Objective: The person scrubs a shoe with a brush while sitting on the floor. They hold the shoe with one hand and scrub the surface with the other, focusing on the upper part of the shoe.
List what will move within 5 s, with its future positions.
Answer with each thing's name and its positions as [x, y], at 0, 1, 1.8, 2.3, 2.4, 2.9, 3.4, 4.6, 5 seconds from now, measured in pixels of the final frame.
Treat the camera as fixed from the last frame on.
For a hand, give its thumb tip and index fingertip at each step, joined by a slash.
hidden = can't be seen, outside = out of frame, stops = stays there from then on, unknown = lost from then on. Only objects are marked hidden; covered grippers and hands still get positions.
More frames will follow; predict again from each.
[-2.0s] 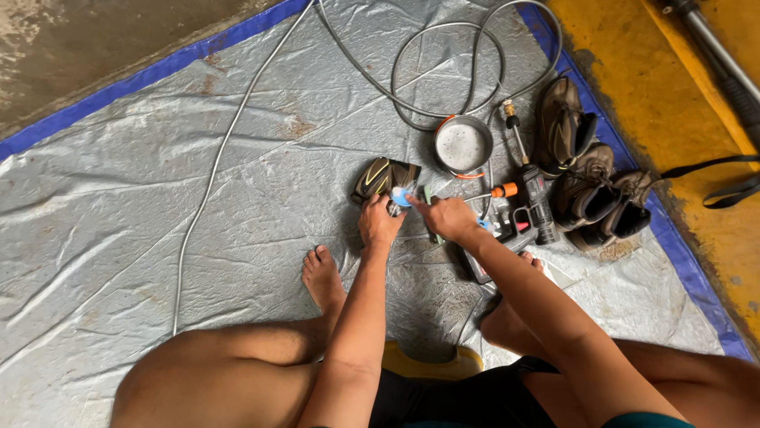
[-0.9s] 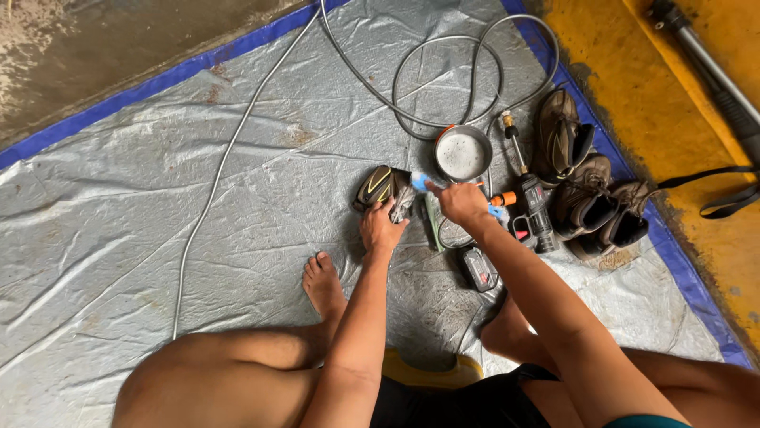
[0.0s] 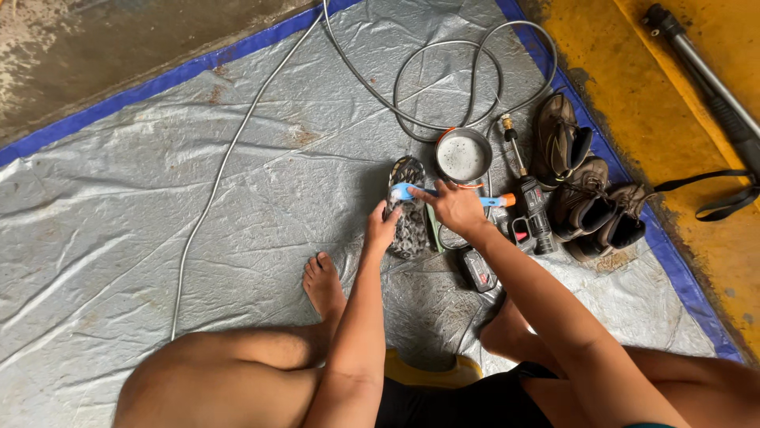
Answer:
blue scrub brush: [449, 196] [456, 191] [461, 197] [465, 183] [464, 182] [473, 182] [462, 188] [461, 183] [469, 173]
left hand: [398, 207]/[384, 202] [407, 204]/[393, 189] [402, 201]/[388, 187] [404, 194]/[382, 154] [406, 192]/[391, 146] [404, 193]/[402, 157] [408, 203]/[401, 158] [410, 202]/[403, 162] [414, 206]/[402, 164]
right hand: [436, 200]/[412, 191] [444, 193]/[423, 174] [450, 202]/[426, 189] [441, 186]/[451, 189] [430, 191]/[447, 188] [435, 187]/[457, 186] [424, 195]/[446, 192] [424, 197]/[448, 188] [428, 184]/[456, 179]

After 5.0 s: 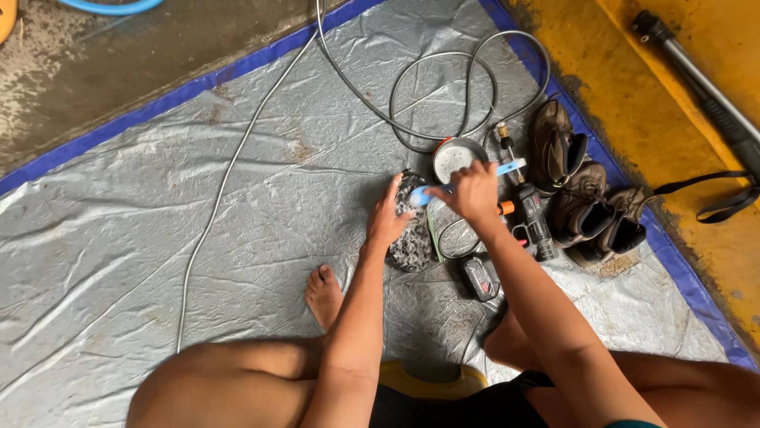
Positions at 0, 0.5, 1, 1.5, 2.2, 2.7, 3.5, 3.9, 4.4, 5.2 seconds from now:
blue scrub brush: [467, 181] [455, 184] [470, 179] [464, 169] [460, 166] [455, 171] [454, 181] [439, 188] [469, 171] [449, 192]
left hand: [414, 215]/[401, 174] [412, 217]/[397, 175] [411, 217]/[401, 174] [409, 218]/[398, 175] [413, 220]/[401, 175] [414, 219]/[402, 176] [416, 217]/[396, 178] [414, 214]/[396, 200] [418, 212]/[396, 195] [413, 218]/[391, 196]
right hand: [427, 193]/[454, 186] [416, 205]/[444, 195] [429, 186]/[459, 183] [425, 184]/[452, 175] [420, 182]/[450, 174] [418, 187]/[445, 178] [415, 192]/[441, 184] [406, 203]/[426, 189] [430, 178]/[456, 173] [416, 206]/[438, 195]

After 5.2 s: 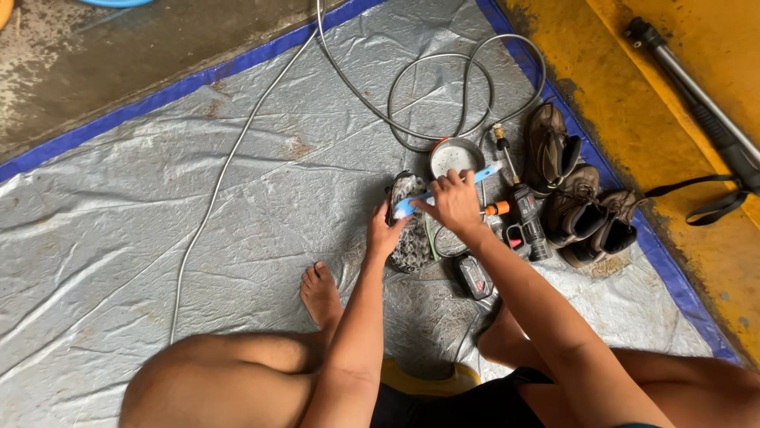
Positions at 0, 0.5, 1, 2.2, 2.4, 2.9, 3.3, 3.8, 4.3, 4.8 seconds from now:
blue scrub brush: [446, 190] [452, 185] [439, 202] [425, 197] stops
left hand: [411, 216]/[389, 194] [410, 217]/[394, 203] [410, 219]/[391, 203] [387, 201]/[388, 201] [384, 202]/[386, 201] [390, 198]/[391, 197] [380, 198]/[384, 199] [376, 216]/[365, 216] [394, 199]/[392, 200] [391, 203]/[387, 200]

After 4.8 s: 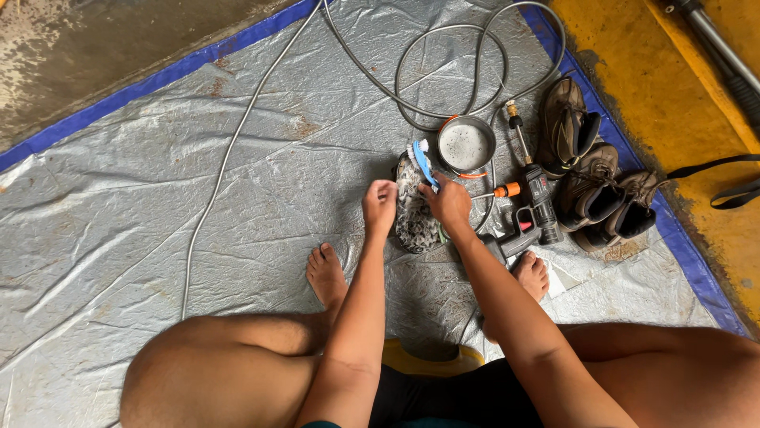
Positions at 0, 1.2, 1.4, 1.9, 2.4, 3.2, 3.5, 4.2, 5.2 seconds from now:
blue scrub brush: [431, 178] [455, 142] [447, 155] [445, 169] [464, 162] [465, 163] [464, 163] [453, 173] [481, 164]
left hand: [395, 186]/[391, 183] [416, 196]/[401, 184] [415, 195]/[397, 186] [412, 198]/[400, 184] [410, 206]/[397, 188] [375, 210]/[365, 192] [378, 199]/[371, 201] [407, 209]/[390, 185] [411, 205]/[391, 181]
right hand: [420, 187]/[432, 175] [419, 164]/[442, 152] [417, 181]/[439, 168] [410, 190]/[434, 175] [424, 176]/[453, 165] [427, 174]/[454, 165] [426, 175]/[454, 165] [419, 192]/[443, 177] [446, 160]/[475, 168]

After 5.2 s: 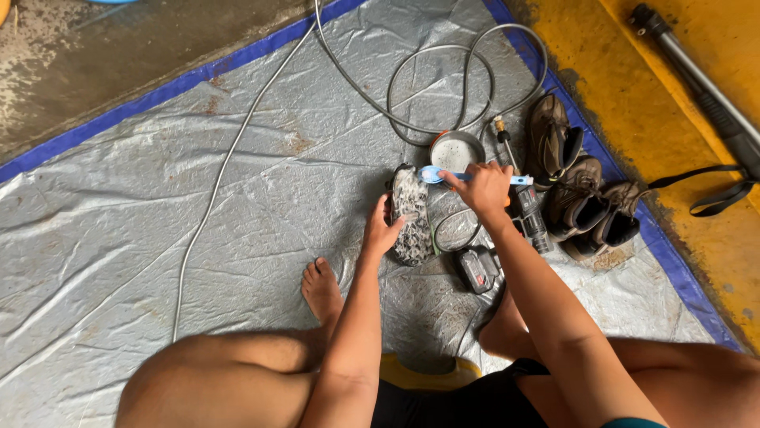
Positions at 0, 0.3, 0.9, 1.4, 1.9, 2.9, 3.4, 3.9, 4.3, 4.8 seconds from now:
brown hiking shoe with soapy black sole: [410, 215] [410, 218] [411, 216] [416, 217] [426, 193] [426, 201] [425, 208] [418, 200] [424, 198] [426, 199]
blue scrub brush: [475, 177] [457, 162] [452, 165] [467, 207] [472, 196] [485, 204] [482, 182] [475, 170] [499, 160] [489, 168]
left hand: [407, 219]/[387, 195] [410, 191]/[389, 173] [415, 190]/[401, 168] [435, 209]/[402, 169] [441, 203]/[414, 159] [435, 208]/[428, 171] [443, 218]/[425, 180] [440, 210]/[421, 174] [447, 214]/[427, 176] [449, 214]/[426, 176]
right hand: [441, 174]/[469, 181] [418, 169]/[448, 168] [413, 173]/[444, 169] [439, 186]/[459, 209] [449, 174]/[454, 193] [452, 187]/[465, 203] [437, 190]/[464, 191] [431, 194]/[459, 185] [450, 176]/[482, 172] [442, 180]/[475, 180]

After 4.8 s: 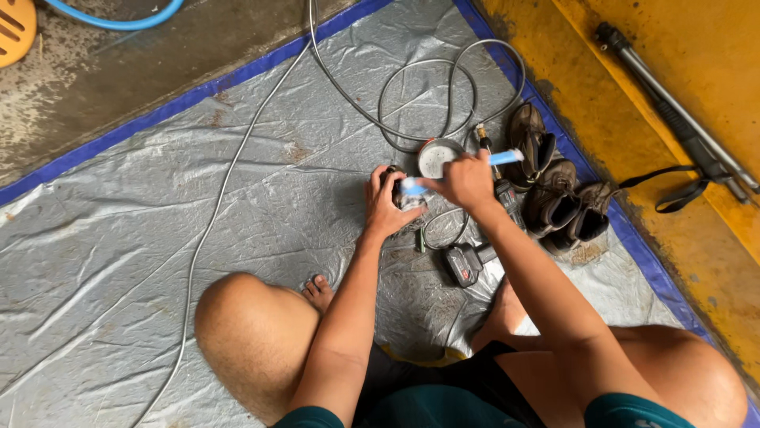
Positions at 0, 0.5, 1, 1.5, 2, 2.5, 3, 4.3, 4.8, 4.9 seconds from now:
brown hiking shoe with soapy black sole: [404, 200] [400, 199] [398, 203] [386, 203] [383, 204] [377, 205] [382, 206] [399, 205] stops
blue scrub brush: [461, 171] [444, 183] [460, 192] [434, 223] [423, 225] [413, 223] [418, 206] [440, 190] [444, 205] [455, 211]
left hand: [425, 213]/[404, 180] [426, 211]/[406, 179] [416, 211]/[395, 178] [383, 175]/[377, 178] [375, 180]/[371, 181] [362, 181]/[365, 181] [362, 185]/[374, 187] [388, 172]/[375, 183] [415, 200]/[397, 163] [416, 197]/[395, 161]
right hand: [419, 183]/[449, 182] [404, 199]/[429, 191] [424, 187]/[446, 199] [411, 205]/[422, 224] [402, 203]/[409, 227] [391, 206]/[399, 226] [388, 195]/[405, 210] [418, 187]/[413, 169] [431, 197]/[418, 181] [440, 206]/[430, 189]

